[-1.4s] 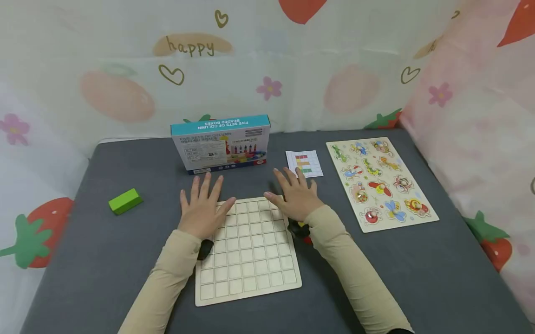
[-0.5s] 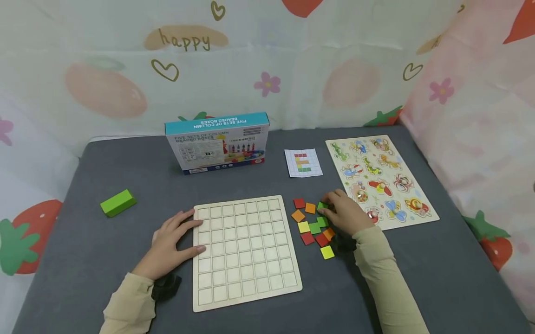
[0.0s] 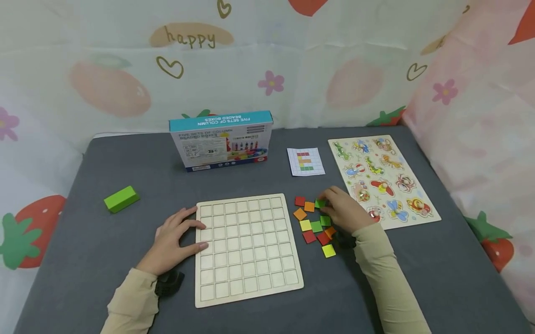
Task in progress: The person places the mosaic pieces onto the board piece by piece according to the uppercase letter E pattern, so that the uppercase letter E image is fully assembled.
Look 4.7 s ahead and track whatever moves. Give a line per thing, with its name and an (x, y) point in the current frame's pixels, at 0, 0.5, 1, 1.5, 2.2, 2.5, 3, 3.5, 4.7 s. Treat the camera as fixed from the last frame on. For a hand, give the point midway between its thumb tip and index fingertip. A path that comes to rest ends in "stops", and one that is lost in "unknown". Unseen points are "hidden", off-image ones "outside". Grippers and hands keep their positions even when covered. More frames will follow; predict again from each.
green square mosaic tile: (321, 203) (280, 201) (242, 208) (232, 219) stops
green square mosaic tile: (325, 221) (325, 221) (325, 221) (325, 221) (325, 221) (325, 221) (325, 220) (324, 216) (279, 209)
left hand: (209, 231) (209, 229) (208, 229) (208, 229) (210, 212) stops
right hand: (313, 202) (278, 202) (243, 209) (232, 219) (230, 218) (254, 209) (317, 216) (317, 215) (277, 209)

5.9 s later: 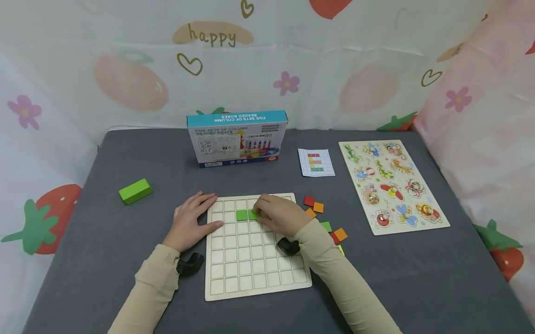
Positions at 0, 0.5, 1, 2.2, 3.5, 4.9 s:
orange square mosaic tile: (318, 207) (318, 207) (318, 207) (320, 205) (270, 211) (265, 214)
right hand: (253, 213) (253, 214) (265, 207) (312, 205) (268, 211) (264, 212)

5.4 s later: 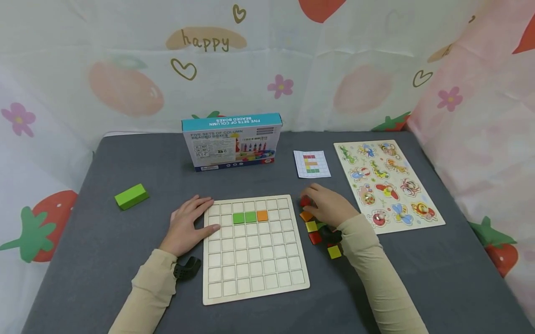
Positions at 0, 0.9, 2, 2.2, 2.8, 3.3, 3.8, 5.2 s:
red square mosaic tile: (305, 201) (305, 199) (256, 217) (249, 220) (239, 229) stops
right hand: (295, 201) (299, 199) (257, 217) (250, 220) (241, 228) (240, 229) (239, 229) (322, 230)

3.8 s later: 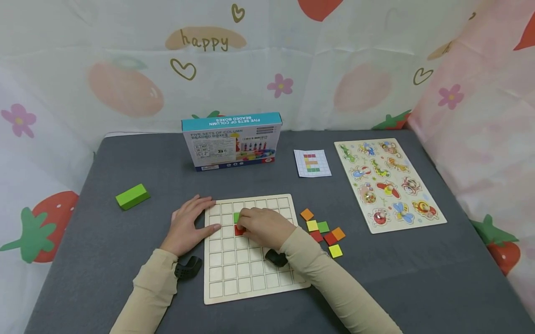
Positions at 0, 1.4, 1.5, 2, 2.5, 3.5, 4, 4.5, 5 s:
orange square mosaic tile: (338, 234) (336, 229) (333, 228) (334, 228) (330, 223) (248, 236) (240, 242) stops
right hand: (239, 228) (322, 229) (321, 227) (327, 226) (324, 223) (250, 233) (242, 237) (241, 237) (273, 224)

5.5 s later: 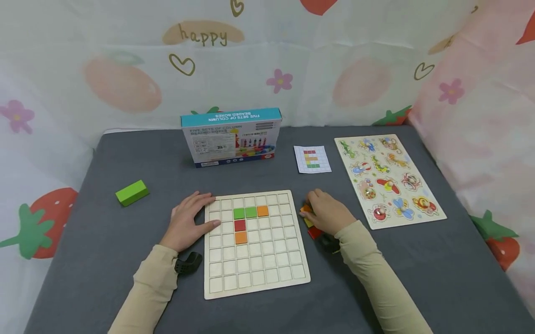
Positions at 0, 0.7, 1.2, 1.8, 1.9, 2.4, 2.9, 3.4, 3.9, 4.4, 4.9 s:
orange square mosaic tile: (306, 209) (302, 204) (278, 218) (256, 236) stops
green square mosaic tile: (319, 216) (319, 216) (319, 216) (319, 216) (319, 216) (319, 216) (319, 216) (319, 216) (319, 212) (316, 208) (297, 210)
right hand: (298, 207) (295, 204) (275, 218) (255, 232) (254, 233) (251, 233) (254, 232) (306, 210) (312, 210) (310, 207) (290, 209)

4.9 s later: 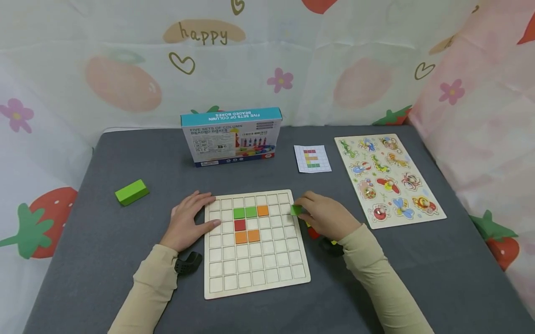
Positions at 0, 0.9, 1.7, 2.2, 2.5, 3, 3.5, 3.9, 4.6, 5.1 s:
green square mosaic tile: (297, 210) (268, 234) (266, 234) (266, 234) (266, 234) (266, 234) (266, 234) hidden hidden hidden
red square mosaic tile: (323, 226) (323, 226) (323, 226) (322, 225) (323, 224) (324, 221) (291, 221) (265, 237) (246, 248) (242, 250)
right hand: (291, 209) (266, 231) (268, 230) (312, 221) (315, 223) (317, 220) (289, 222) (265, 234) (245, 245) (242, 246)

